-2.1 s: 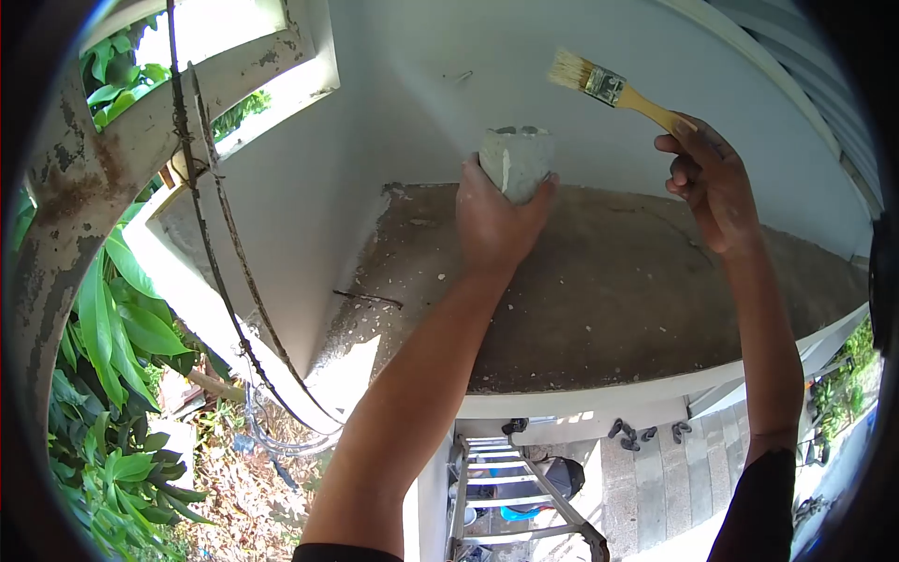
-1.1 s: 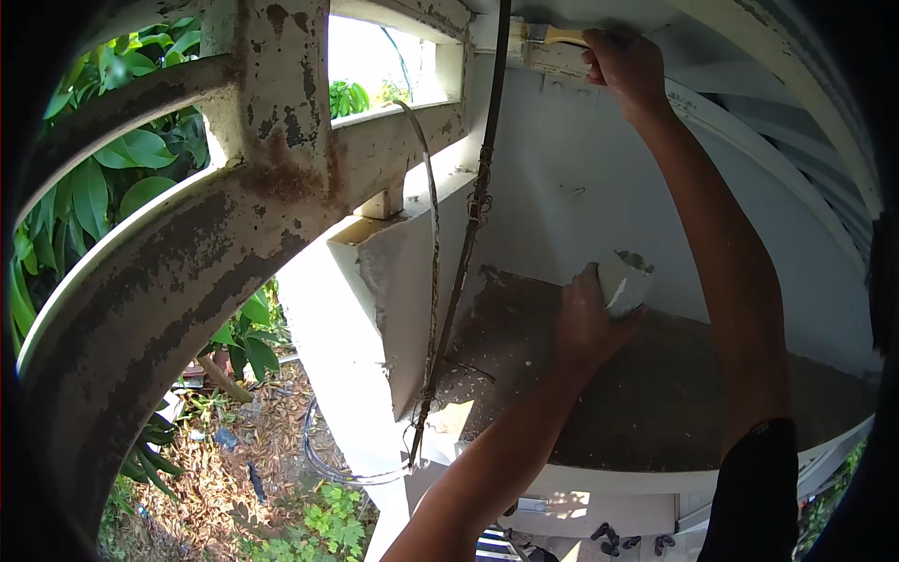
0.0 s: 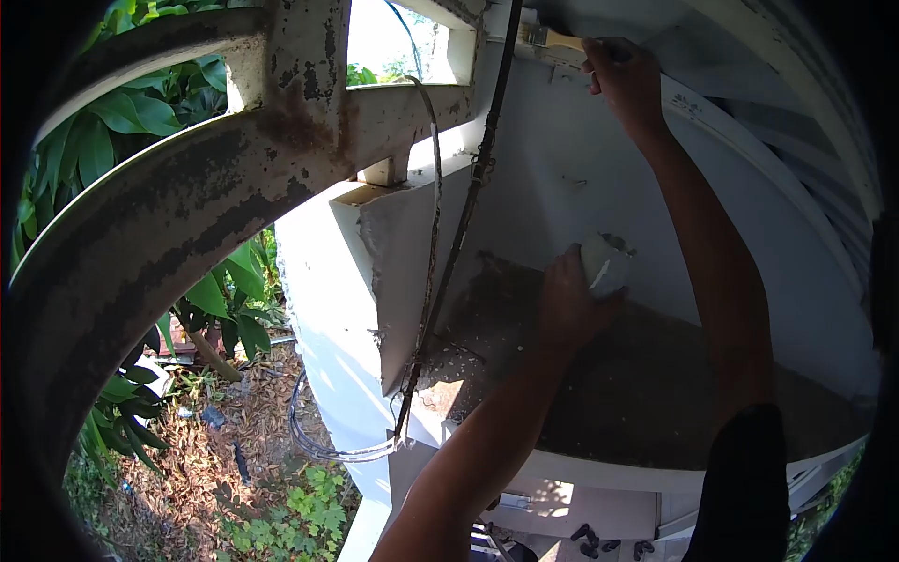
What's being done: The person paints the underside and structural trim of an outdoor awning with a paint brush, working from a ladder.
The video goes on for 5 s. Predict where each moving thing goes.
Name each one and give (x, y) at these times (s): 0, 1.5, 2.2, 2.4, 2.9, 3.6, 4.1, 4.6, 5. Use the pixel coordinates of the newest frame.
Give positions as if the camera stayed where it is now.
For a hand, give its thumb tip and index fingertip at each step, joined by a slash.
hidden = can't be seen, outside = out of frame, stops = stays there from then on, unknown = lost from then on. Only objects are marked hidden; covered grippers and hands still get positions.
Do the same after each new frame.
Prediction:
paint brush with yellow handle: (559, 39) (547, 93) (599, 87) (569, 62) (608, 71) (587, 49) (602, 50) (600, 57) (591, 52)
right hand: (594, 44)/(593, 54) (560, 116)/(570, 113) (593, 110)/(603, 108) (597, 82)/(602, 88) (630, 74)/(624, 88) (613, 60)/(605, 72) (627, 64)/(620, 74) (619, 62)/(621, 72) (614, 65)/(604, 75)

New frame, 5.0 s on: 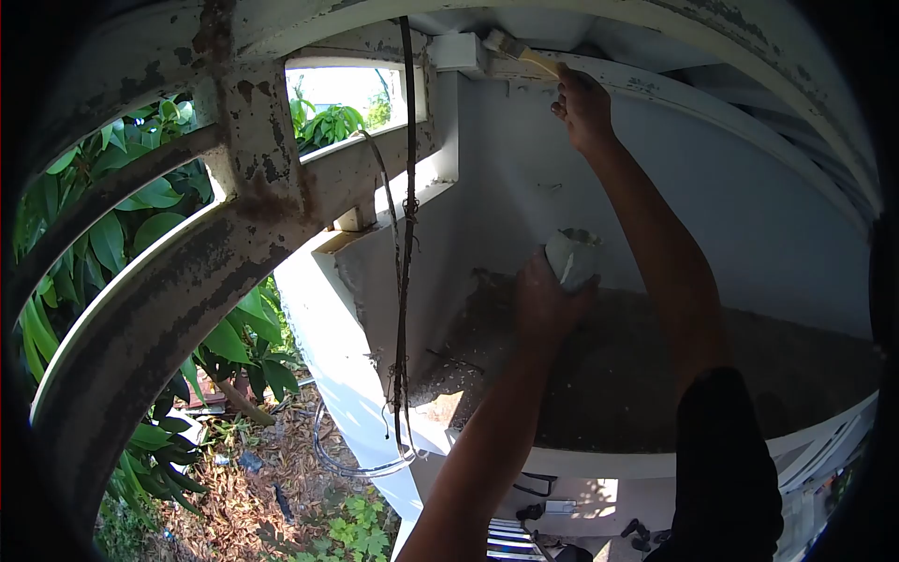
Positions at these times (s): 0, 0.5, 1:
paint brush with yellow handle: (534, 59) (521, 63) (513, 54)
right hand: (557, 66)/(551, 78) (531, 51)/(541, 61) (526, 45)/(531, 58)

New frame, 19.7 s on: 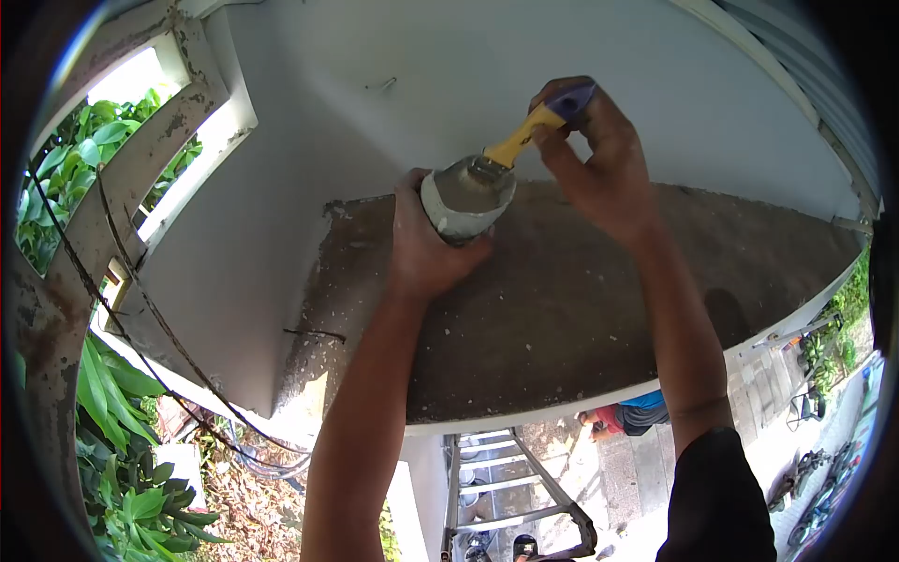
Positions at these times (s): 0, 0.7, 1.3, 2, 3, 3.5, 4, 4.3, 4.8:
paint brush with yellow handle: (515, 142) (520, 171) (522, 164) (522, 154) (522, 139) (498, 106) outside outside outside
small paint-covered plastic cup: (466, 201) (487, 213) (492, 210) (483, 201) (438, 189) (424, 186) (426, 188) (431, 187) (434, 188)
left hand: (489, 229)/(428, 172) (507, 245)/(453, 174) (506, 239)/(456, 176) (504, 234)/(451, 172) (468, 209)/(408, 179) (453, 206)/(394, 186) (455, 205)/(398, 183) (458, 210)/(401, 185) (463, 210)/(401, 183)
right hand: (540, 132)/(544, 108) (528, 186)/(528, 159) (545, 169)/(549, 142) (553, 163)/(558, 137) (565, 134)/(566, 125) (539, 97)/(538, 82) outside outside outside

